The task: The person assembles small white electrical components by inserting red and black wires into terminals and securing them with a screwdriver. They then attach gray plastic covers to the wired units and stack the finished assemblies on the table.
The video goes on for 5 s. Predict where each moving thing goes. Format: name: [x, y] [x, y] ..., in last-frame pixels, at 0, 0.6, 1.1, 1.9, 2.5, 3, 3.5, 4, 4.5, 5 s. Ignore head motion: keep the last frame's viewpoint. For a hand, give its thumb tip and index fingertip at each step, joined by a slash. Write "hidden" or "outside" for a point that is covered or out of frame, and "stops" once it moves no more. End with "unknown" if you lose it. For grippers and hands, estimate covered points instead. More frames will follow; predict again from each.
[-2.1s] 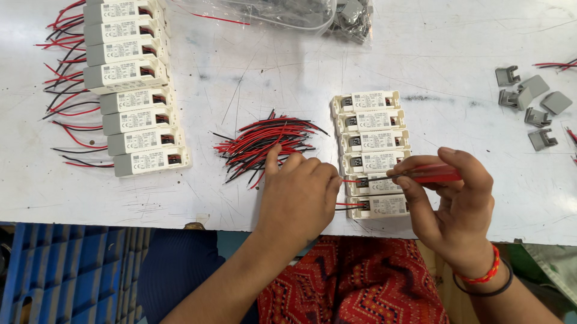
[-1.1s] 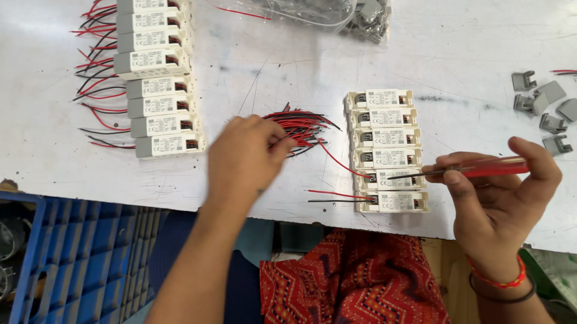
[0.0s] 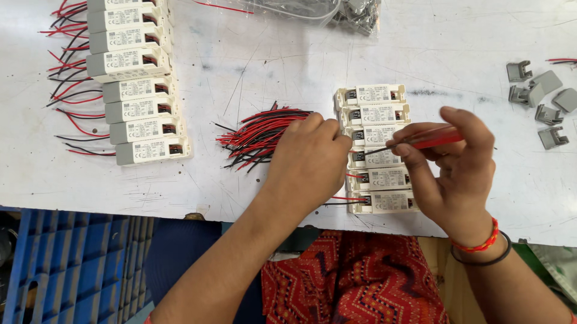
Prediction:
red-handled screwdriver: [415, 142] [410, 143] [411, 143] [410, 146] [410, 142] [436, 143] [417, 116] [412, 117] stops
red wire: [351, 152] hidden hidden hidden [352, 158] [334, 155] stops
red wire: hidden hidden hidden hidden hidden hidden [343, 120] [347, 133] stops
left hand: [338, 155]/[338, 152] [340, 163]/[339, 160] [339, 167]/[339, 160] [350, 161]/[343, 161] [331, 158]/[335, 164] [284, 145]/[283, 142] [334, 120]/[330, 122] [338, 130]/[328, 137] [339, 130]/[332, 133] [342, 132]/[333, 136]
right hand: [406, 147]/[443, 112] [396, 147]/[431, 112] [397, 148]/[433, 112] [396, 150]/[435, 115] [405, 144]/[447, 106] [434, 141]/[481, 113] [412, 117]/[456, 83] [401, 119]/[443, 79] [396, 123]/[426, 84] [397, 121]/[430, 82]

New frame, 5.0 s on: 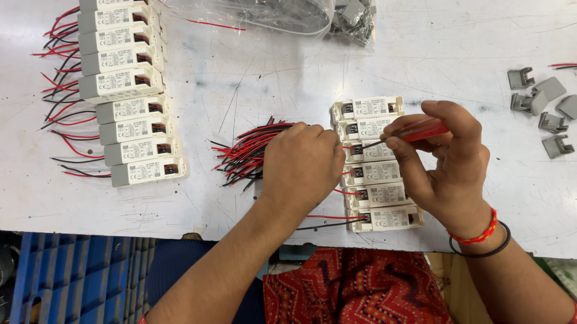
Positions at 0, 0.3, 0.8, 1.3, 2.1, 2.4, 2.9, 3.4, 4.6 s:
red-handled screwdriver: [406, 136] [403, 137] [431, 110] [424, 110] [403, 109] [400, 110] [399, 110] [424, 108] [393, 80]
red wire: [347, 147] [349, 149] [321, 164] stops
red wire: hidden hidden hidden hidden [343, 127] [345, 129] [336, 134] [327, 140] [327, 140]
left hand: [338, 147]/[329, 151] [341, 150]/[333, 155] [249, 117]/[250, 114] [276, 135]/[279, 134] [339, 130]/[332, 129] [339, 130]/[331, 131] [341, 133]/[336, 134] [285, 134]/[280, 128] [339, 109]/[332, 101]
right hand: [394, 138]/[426, 102] [392, 139]/[424, 103] [425, 109]/[471, 82] [417, 106]/[457, 81] [397, 109]/[434, 68] [389, 109]/[424, 72] [390, 114]/[425, 82] [418, 107]/[466, 78] [384, 82]/[423, 39]

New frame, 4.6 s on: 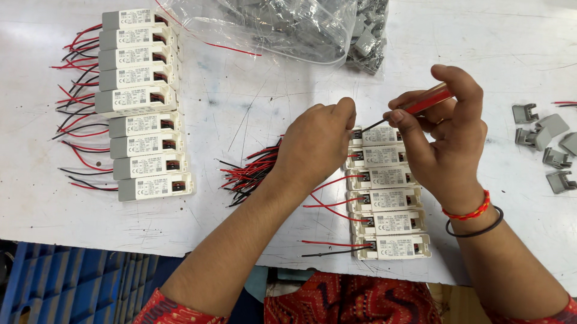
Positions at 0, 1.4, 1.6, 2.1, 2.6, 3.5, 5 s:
red-handled screwdriver: [407, 110] [429, 110] [479, 132] [455, 149] [438, 182] [428, 197] [442, 195]
black wire: hidden hidden hidden hidden hidden [369, 204] [329, 214]
left hand: [351, 132]/[345, 124] [317, 123]/[314, 119] [274, 155]/[275, 154] [293, 164]/[288, 164] [345, 178]/[347, 169] [358, 209]/[351, 208] [290, 192]/[292, 183]
right hand: [397, 110]/[437, 75] [424, 108]/[469, 77] [474, 136]/[530, 107] [454, 149]/[501, 128] [434, 182]/[481, 158] [417, 200]/[454, 171] [438, 193]/[484, 168]

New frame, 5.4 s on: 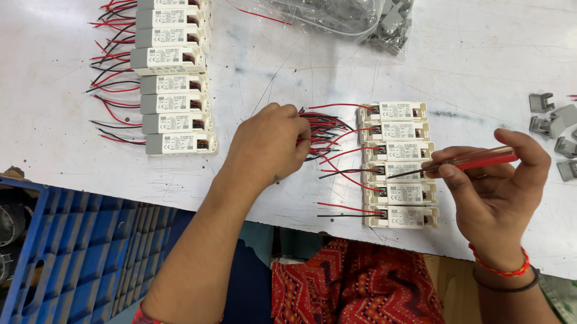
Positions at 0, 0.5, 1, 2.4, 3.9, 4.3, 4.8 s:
red-handled screwdriver: [453, 165] [463, 155] [458, 157] [457, 143] [455, 144] [462, 150] [463, 141]
black wire: hidden [357, 124] hidden [390, 153] [353, 153] stops
left hand: [300, 141]/[299, 143] [342, 129]/[346, 122] [313, 130]/[311, 127] [368, 160]/[368, 155] [343, 135]/[346, 133] [304, 165]/[304, 156] [304, 141]/[301, 143]
right hand: [449, 166]/[496, 138] [459, 157]/[511, 125] [452, 157]/[502, 132] [452, 144]/[501, 117] [444, 142]/[493, 111] [454, 148]/[504, 123] [455, 141]/[508, 115]

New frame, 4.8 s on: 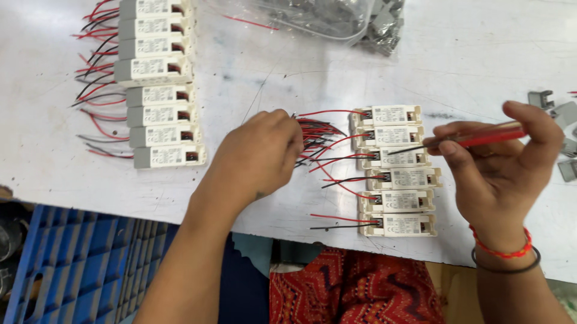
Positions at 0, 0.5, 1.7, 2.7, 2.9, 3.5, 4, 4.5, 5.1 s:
red-handled screwdriver: [457, 141] [438, 121] [455, 122] [439, 92] [436, 92] [429, 94] [424, 97] [425, 98] [426, 93]
black wire: hidden [379, 135] [353, 134] stops
black wire: hidden hidden hidden [359, 72] [368, 107] [357, 107] [359, 111] [373, 113] [369, 112]
left hand: [294, 145]/[291, 146] [364, 143]/[374, 132] [279, 157]/[281, 156] [334, 88]/[342, 78] [358, 108]/[350, 104] [349, 109]/[342, 111] [352, 113]/[342, 115] [357, 118]/[355, 121] [365, 118]/[357, 114]
right hand: [450, 141]/[504, 113] [427, 122]/[476, 83] [446, 123]/[497, 94] [431, 93]/[482, 62] [425, 90]/[475, 54] [415, 94]/[456, 59] [410, 96]/[450, 59] [409, 96]/[448, 57] [416, 93]/[459, 62]

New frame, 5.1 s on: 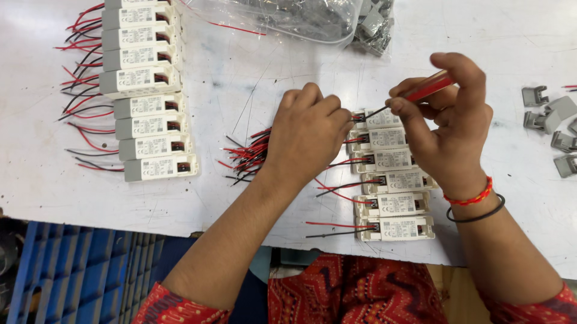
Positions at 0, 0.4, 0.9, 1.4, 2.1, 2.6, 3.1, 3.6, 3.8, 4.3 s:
red-handled screwdriver: [409, 97] [487, 126] [475, 150] [482, 137] stops
black wire: [352, 120] [332, 135] stops
gray plastic cover: [565, 166] [565, 166] [565, 166] outside [393, 227] [397, 223] [400, 219] [403, 229] [402, 227] [403, 225]
white electrical component: [396, 229] [396, 229] [408, 235] [412, 229] [409, 222] [411, 226] [413, 230] stops
left hand: [351, 124]/[343, 121] [259, 151]/[254, 149] [374, 252]/[375, 238] [375, 226]/[372, 220] [372, 220]/[371, 219] [377, 220]/[375, 212] [387, 222]/[380, 215] [381, 223]/[377, 219] stops
right hand: [399, 99]/[438, 68] [490, 132]/[553, 107] [492, 190]/[499, 165] [576, 165]/outside [404, 237]/[408, 239] [405, 259]/[397, 247] [414, 233]/[417, 226] [408, 253]/[402, 234] [403, 250]/[403, 233] [403, 246]/[405, 226]

